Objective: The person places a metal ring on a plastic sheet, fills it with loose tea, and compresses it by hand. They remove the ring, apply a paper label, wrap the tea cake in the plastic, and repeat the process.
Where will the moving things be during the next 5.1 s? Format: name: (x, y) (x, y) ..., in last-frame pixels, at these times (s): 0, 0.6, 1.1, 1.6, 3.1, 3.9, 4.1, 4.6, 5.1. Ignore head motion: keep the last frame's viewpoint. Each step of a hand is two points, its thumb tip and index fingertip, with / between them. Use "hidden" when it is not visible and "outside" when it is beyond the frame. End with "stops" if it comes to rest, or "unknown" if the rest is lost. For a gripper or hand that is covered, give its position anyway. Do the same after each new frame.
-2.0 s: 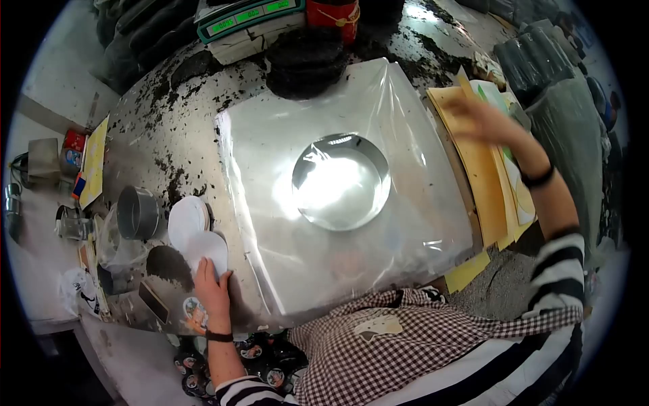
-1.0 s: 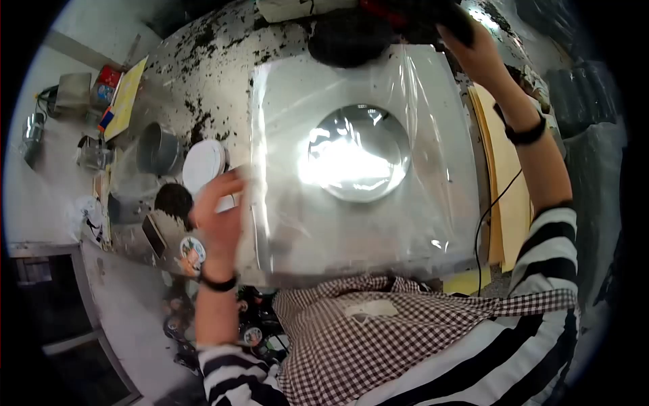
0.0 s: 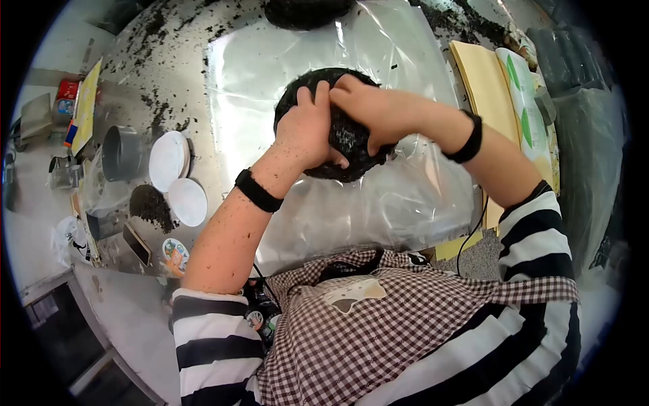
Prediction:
dark tea disc: (335, 124) (339, 160) (339, 160) hidden hidden hidden hidden hidden hidden
dark tea disc: (308, 8) outside (268, 83) (325, 149) (328, 155) hidden hidden hidden hidden
dark tea disc: hidden hidden (297, 4) (297, 4) (437, 59) (329, 147) (327, 140) (334, 166) (334, 166)
left hand: (338, 163)/(319, 87) (342, 138)/(341, 111) (264, 101)/(276, 93) (344, 171)/(329, 119) (287, 117)/(228, 96) (335, 170)/(317, 108) (335, 160)/(320, 107) (351, 154)/(357, 118) (367, 157)/(370, 117)
right hand: (373, 152)/(336, 104) (321, 11)/outside (409, 108)/(371, 82) (351, 163)/(333, 137) (473, 125)/(478, 81) (348, 162)/(334, 119) (343, 159)/(330, 121) (210, 150)/(204, 143) (466, 150)/(452, 147)

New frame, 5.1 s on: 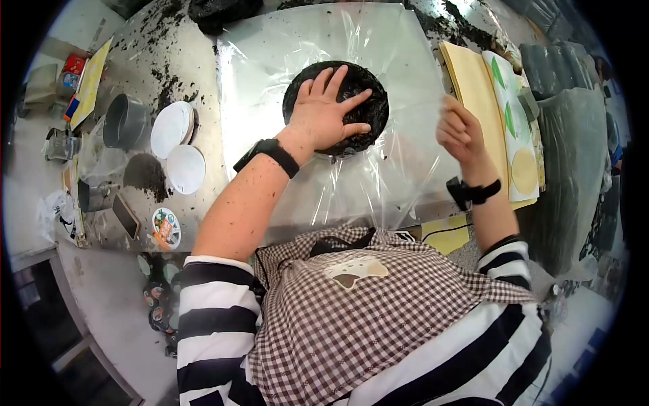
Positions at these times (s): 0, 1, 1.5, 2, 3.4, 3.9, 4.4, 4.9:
metal ring mold: (336, 110) (336, 110) (336, 110) (336, 110) (336, 110) (336, 110) (336, 110) (320, 144)
clear plastic sheet: (338, 117) (325, 129) (339, 125) stops
round green and white sticker: (510, 120) (510, 120) (510, 120) (510, 120) (534, 117) (351, 108) (333, 119) (326, 147)
left hand: (365, 126)/(369, 93) (316, 119)/(280, 74) (326, 111)/(339, 94) (357, 148)/(357, 89) (357, 134)/(362, 94) (359, 127)/(361, 102) (303, 110)/(281, 73) (349, 157)/(348, 117)
right hand: (453, 117)/(441, 114) (338, 140)/(333, 114) (355, 128)/(347, 120) (369, 118)/(365, 99) (551, 121)/(550, 126) (387, 135)/(378, 89) (329, 140)/(316, 102) (359, 130)/(350, 99)

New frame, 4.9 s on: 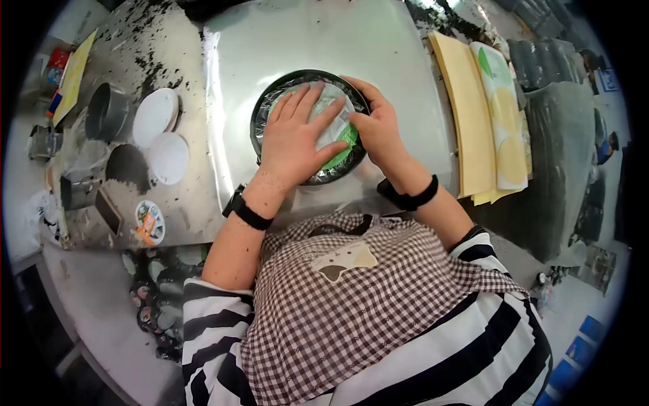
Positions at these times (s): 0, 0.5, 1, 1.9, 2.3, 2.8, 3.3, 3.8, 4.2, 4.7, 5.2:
metal ring mold: (311, 127) (430, 139) (405, 104) (320, 84) stops
clear plastic sheet: (311, 129) (311, 129) (226, 346) hidden hidden hidden hidden hidden hidden hidden hidden
clear plastic sheet: hidden hidden (323, 114) (321, 95) stops
small round paper label: (168, 158) (168, 158) (168, 158) (168, 158) (168, 158) (173, 164) (173, 163) (183, 170) (164, 186) (163, 193) (328, 72)
dark tea disc: (311, 129) (311, 129) (226, 346) hidden hidden hidden hidden hidden hidden hidden hidden
dark tea disc: outside outside outside outside outside outside outside outside outside (445, 20) outside
small dark tea clump: hidden hidden hidden hidden hidden hidden hidden hidden outside (429, 53) (452, 58)
round green and white sticker: (312, 128) (312, 128) (214, 342) hidden hidden hidden hidden hidden hidden hidden hidden
left hand: (342, 140)/(341, 99) (394, 187)/(402, 152) (220, 265)/(219, 247) (263, 153)/(266, 152) (258, 189)/(264, 186) (186, 181)/(175, 168) (181, 183)/(177, 179) (181, 183)/(178, 186) (159, 187)/(157, 185) (160, 206)/(162, 210) (330, 99)/(328, 77)
right hand: (351, 113)/(343, 82) (479, 146)/(480, 97) (442, 101)/(440, 75) (336, 143)/(339, 136) (410, 151)/(401, 121) outside outside outside outside (472, 47)/(457, 20) (485, 42)/(480, 7)

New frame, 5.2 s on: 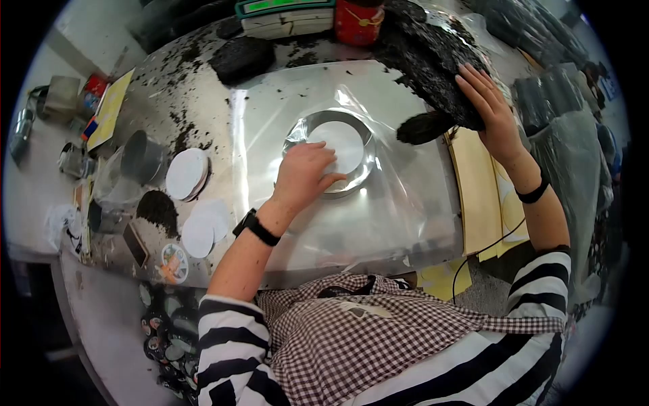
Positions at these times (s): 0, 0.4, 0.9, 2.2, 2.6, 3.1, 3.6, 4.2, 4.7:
dark tea disc: (436, 67) (466, 64) (332, 145) (325, 173) hidden hidden hidden hidden hidden
small dark tea clump: (426, 127) (426, 127) (426, 127) (332, 179) (330, 175) (330, 175) (330, 175) hidden hidden
dark tea disc: (241, 60) (241, 60) (241, 60) (241, 60) (235, 59) (196, 76) (316, 103) (331, 169) (331, 160)
left hand: (335, 174)/(333, 155) (444, 211)/(435, 184) (335, 176)/(324, 130) (334, 198)/(335, 148) (338, 205)/(337, 154) (338, 202)/(338, 154) (258, 111)/(264, 106) (333, 191)/(331, 141) (333, 172)/(330, 140)
right hand: (467, 106)/(456, 75) (488, 104)/(482, 70) (367, 170)/(339, 158) (351, 206)/(322, 174) (259, 70)/(232, 54) (209, 74)/(207, 62) (365, 171)/(367, 133) (340, 179)/(338, 160) (337, 168)/(333, 151)

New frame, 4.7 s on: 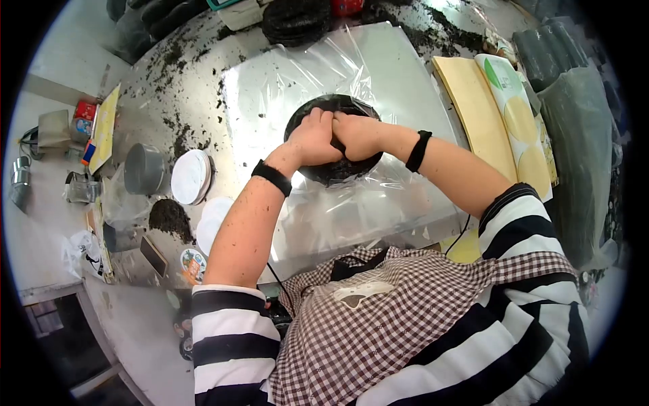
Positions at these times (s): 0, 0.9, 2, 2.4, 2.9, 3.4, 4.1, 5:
clear plastic sheet: (334, 140) (341, 146) (328, 139) (332, 151) (353, 144) (351, 164) (345, 169) (345, 169)
round green and white sticker: (499, 75) (499, 75) (499, 75) (499, 75) (499, 75) (499, 75) (498, 72) (352, 158)
left hand: (337, 152)/(330, 118) (369, 142)/(346, 101) (263, 208)/(255, 198) (242, 200)/(205, 171) (309, 152)/(320, 125) (347, 173)/(349, 141) (377, 173)/(368, 137) (360, 168)/(356, 134)
right hand: (342, 147)/(335, 130) (429, 173)/(411, 187) (333, 163)/(336, 153) (338, 178)/(343, 176) (392, 107)/(390, 61) (366, 159)/(362, 126) (484, 81)/(488, 77) (393, 180)/(373, 147)

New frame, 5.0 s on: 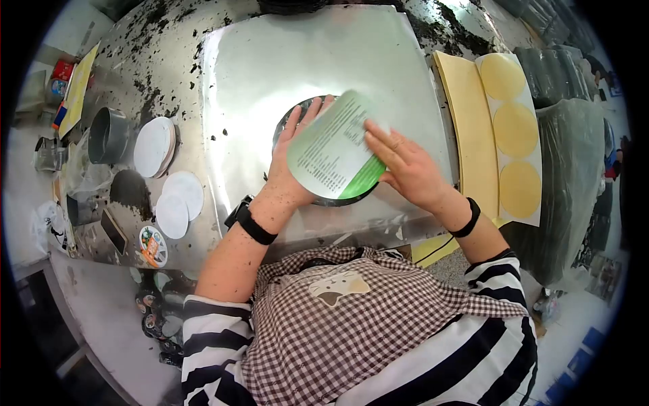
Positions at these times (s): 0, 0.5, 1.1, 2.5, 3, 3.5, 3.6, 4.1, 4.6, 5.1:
metal ring mold: (329, 151) (329, 151) (305, 164) (428, 153) (408, 109) (395, 123) (395, 124) (300, 184) (309, 116) (309, 116)
clear plastic sheet: (324, 127) (324, 127) (324, 127) (312, 135) (322, 121) (311, 139) (311, 139) (330, 113) (316, 129) (316, 117)
round green and white sticker: (338, 145) (322, 136) (306, 164) hidden hidden hidden hidden hidden hidden hidden
left hand: (345, 158)/(346, 118) (327, 159)/(314, 95) (341, 186)/(342, 141) (260, 223)/(259, 223) (268, 216)/(257, 206) (255, 235)/(256, 227) (256, 235)/(252, 227) (222, 114)/(213, 123) (241, 248)/(248, 242) (184, 222)/(179, 217)
right hand: (380, 177)/(365, 136) (325, 156)/(327, 101) (363, 165)/(341, 124) (422, 203)/(426, 188) (451, 184)/(470, 159) (399, 176)/(406, 173) (399, 175)/(407, 172) (337, 243)/(341, 232) (411, 190)/(404, 158) outside

